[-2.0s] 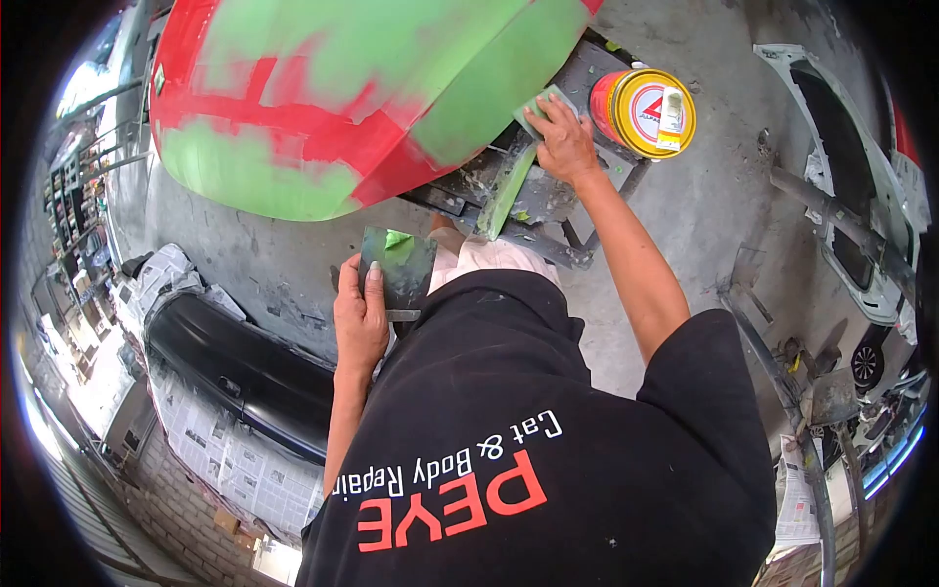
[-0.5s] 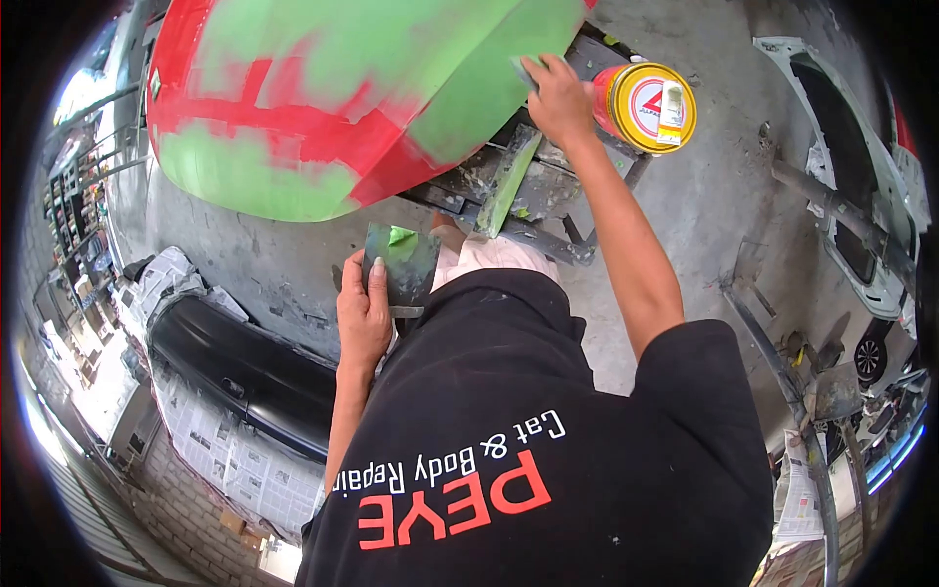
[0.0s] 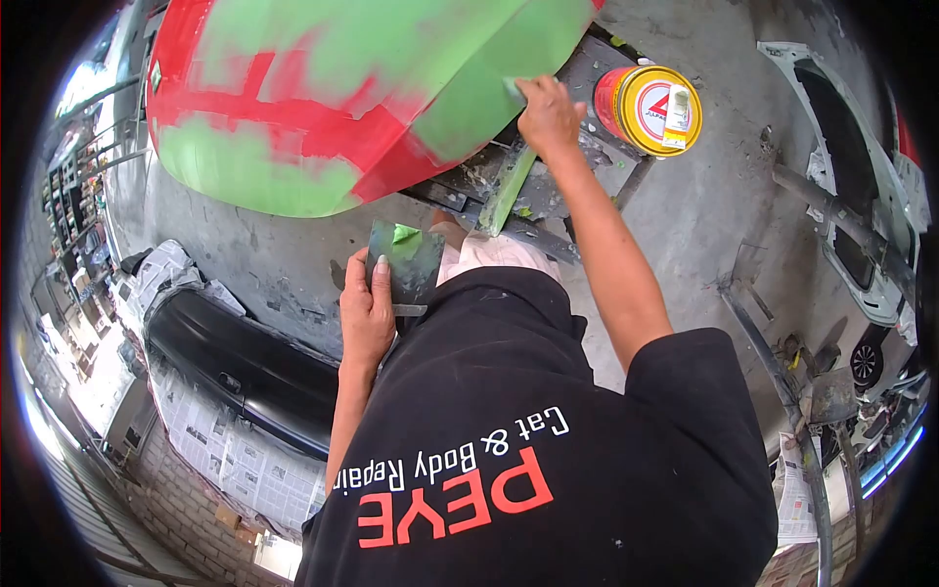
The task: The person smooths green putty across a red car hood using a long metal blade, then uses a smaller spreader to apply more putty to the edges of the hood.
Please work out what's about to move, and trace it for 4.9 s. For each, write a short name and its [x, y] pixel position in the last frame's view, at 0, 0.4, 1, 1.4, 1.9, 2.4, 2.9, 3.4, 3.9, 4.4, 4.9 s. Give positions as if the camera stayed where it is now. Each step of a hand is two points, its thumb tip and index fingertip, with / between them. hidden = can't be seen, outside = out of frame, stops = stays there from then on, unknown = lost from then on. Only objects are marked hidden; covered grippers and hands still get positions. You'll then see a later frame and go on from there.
wide metal putty scraper plate: [405, 266] [410, 256] [423, 259] [374, 245] [385, 278] [379, 278] [379, 251] [415, 231] [416, 238] [373, 233] [375, 233]
small green-stained putty spreader: [518, 91] [491, 146] [448, 221] [546, 129] [533, 143] [518, 158] [503, 173] [468, 206] [436, 228] [552, 33] outside
left hand: [380, 263]/[380, 251] [383, 249]/[386, 238] [387, 242]/[394, 221] [333, 244]/[338, 221] [352, 276]/[356, 255] [347, 274]/[352, 255] [341, 248]/[351, 228] [380, 226]/[392, 204] [394, 219]/[390, 196] [346, 230]/[345, 212] [352, 228]/[355, 217]
right hand: [534, 102]/[521, 82] [508, 163]/[495, 139] [495, 244]/[459, 212] [550, 129]/[544, 117] [539, 81]/[549, 89] [531, 87]/[533, 96] [510, 176]/[501, 149] [494, 251]/[469, 196] [467, 255]/[436, 210] [555, 56]/[558, 27] outside

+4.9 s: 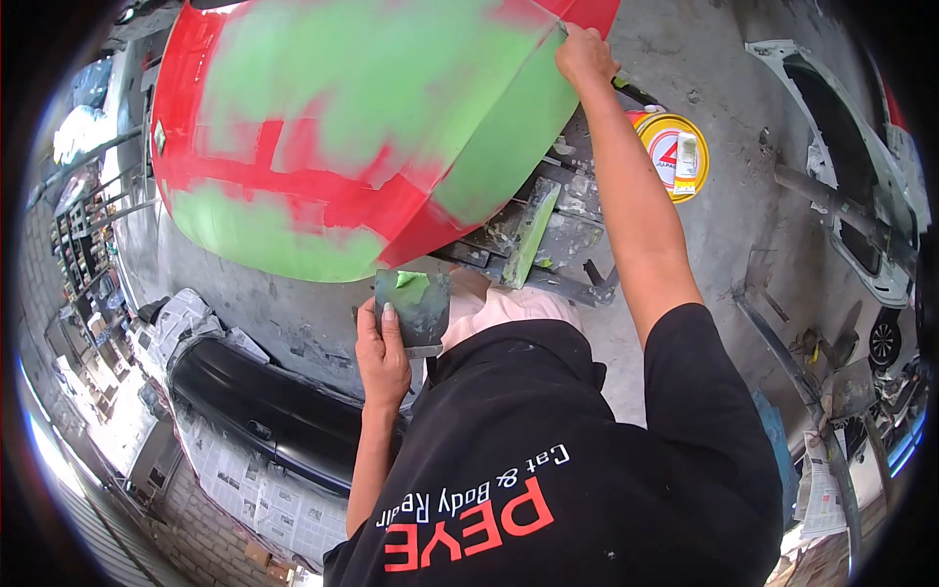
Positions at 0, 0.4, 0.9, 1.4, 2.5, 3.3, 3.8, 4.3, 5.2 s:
wide metal putty scraper plate: [412, 310] [422, 292] [434, 278] [425, 290] [433, 288] [438, 282] [441, 286] [437, 293] [435, 296]
small green-stained putty spreader: [563, 29] [562, 46] [522, 102] [570, 26] [585, 54] [558, 93] [564, 94] [573, 60] [591, 44]
left hand: [390, 309]/[391, 295] [398, 287]/[401, 278] [408, 269]/[412, 259] [403, 285]/[408, 275] [408, 283]/[413, 274] [413, 273]/[417, 264] [417, 279]/[421, 268] [411, 287]/[415, 278] [411, 290]/[414, 279]
right hand: [568, 41]/[567, 25] [571, 57]/[561, 36] [536, 116]/[524, 90] [577, 39]/[571, 23] [589, 66]/[582, 48] [568, 109]/[562, 84] [569, 107]/[566, 80] [580, 67]/[571, 52] [588, 52]/[587, 47]

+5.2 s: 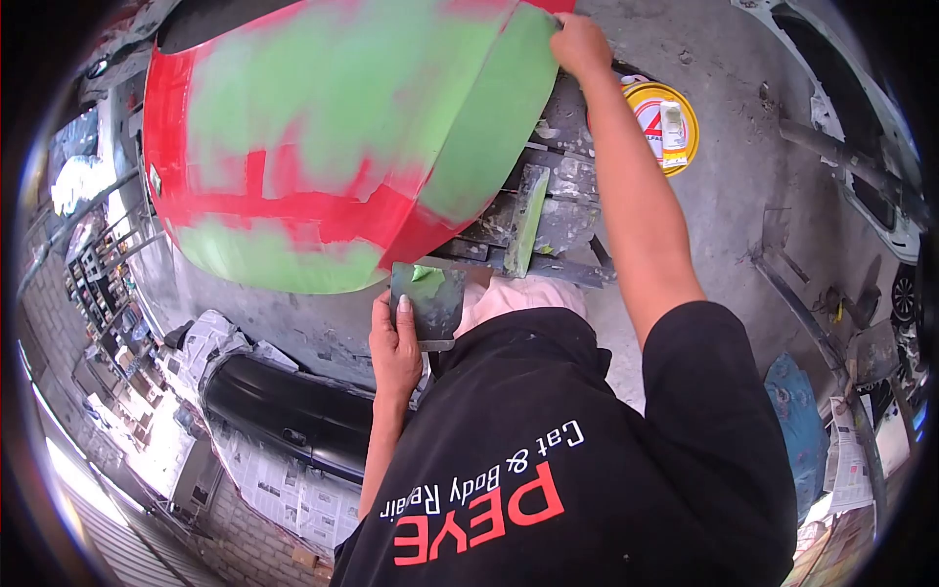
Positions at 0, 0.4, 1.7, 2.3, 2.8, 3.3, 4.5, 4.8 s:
wide metal putty scraper plate: [428, 302] [435, 301] [432, 340] [414, 396] [403, 418] [415, 440] [410, 471] [434, 482]
small green-stained putty spreader: [558, 21] [542, 51] [477, 301] [483, 384] [430, 436] [437, 462] [508, 474] [472, 517]
left hand: [404, 299]/[407, 288] [410, 297]/[413, 287] [389, 336]/[392, 310] [402, 404]/[383, 375] [406, 435]/[388, 406] [396, 442]/[399, 413] [376, 468]/[390, 450] [397, 476]/[415, 459]
right hand: [554, 29]/[554, 23] [552, 61]/[541, 44] [511, 310]/[462, 297] [503, 399]/[471, 404] [447, 439]/[413, 449] [450, 459]/[426, 474] [526, 495]/[538, 475] [479, 523]/[474, 516]

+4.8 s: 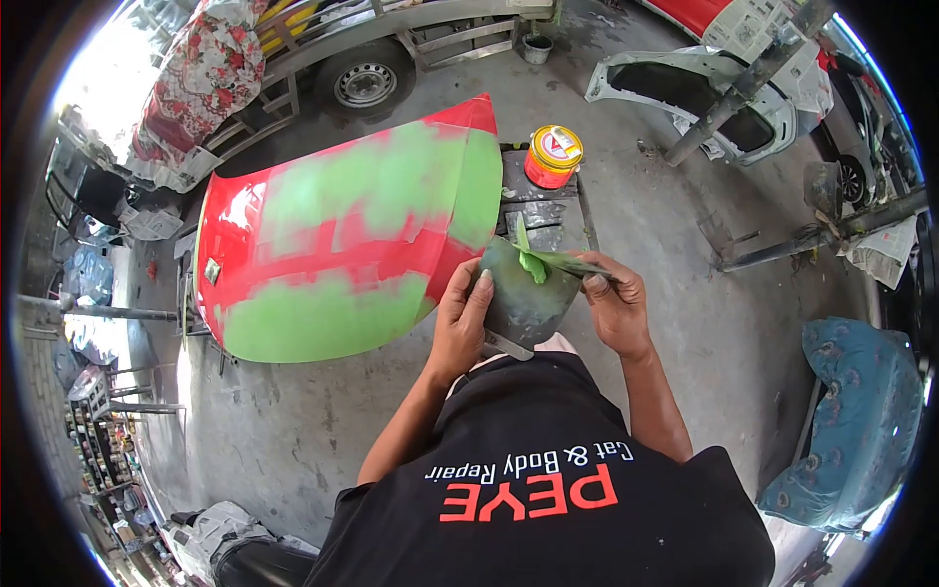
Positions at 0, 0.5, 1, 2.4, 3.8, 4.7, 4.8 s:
wide metal putty scraper plate: [525, 299] [504, 251] [539, 216] [575, 206] [534, 256] [548, 257] [542, 261]
small green-stained putty spreader: [569, 264] [605, 260] [539, 230] [595, 193] [561, 250] [565, 267] [558, 275]
left hand: [488, 278]/[499, 262] [476, 245]/[481, 228] [543, 248]/[522, 212] [562, 183]/[574, 174] [546, 228]/[561, 232] [544, 241]/[559, 219] [549, 244]/[559, 216]
right hand: [582, 279]/[569, 261] [599, 279]/[599, 262] [544, 259]/[549, 218] [589, 206]/[590, 181] [549, 280]/[561, 245] stops

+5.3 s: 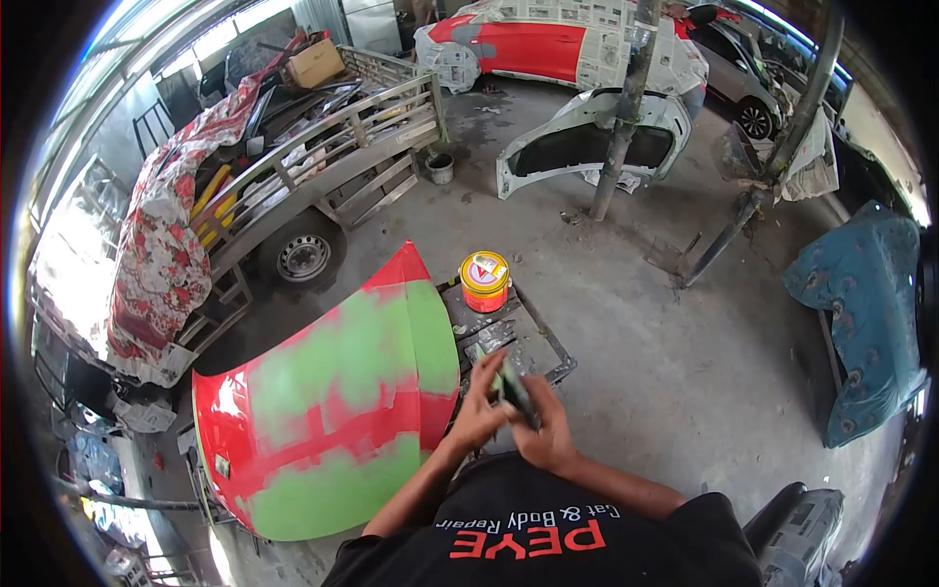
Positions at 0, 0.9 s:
left hand: [522, 410]/[507, 355] [493, 392]/[503, 363]
right hand: [517, 410]/[515, 382] [521, 390]/[522, 366]

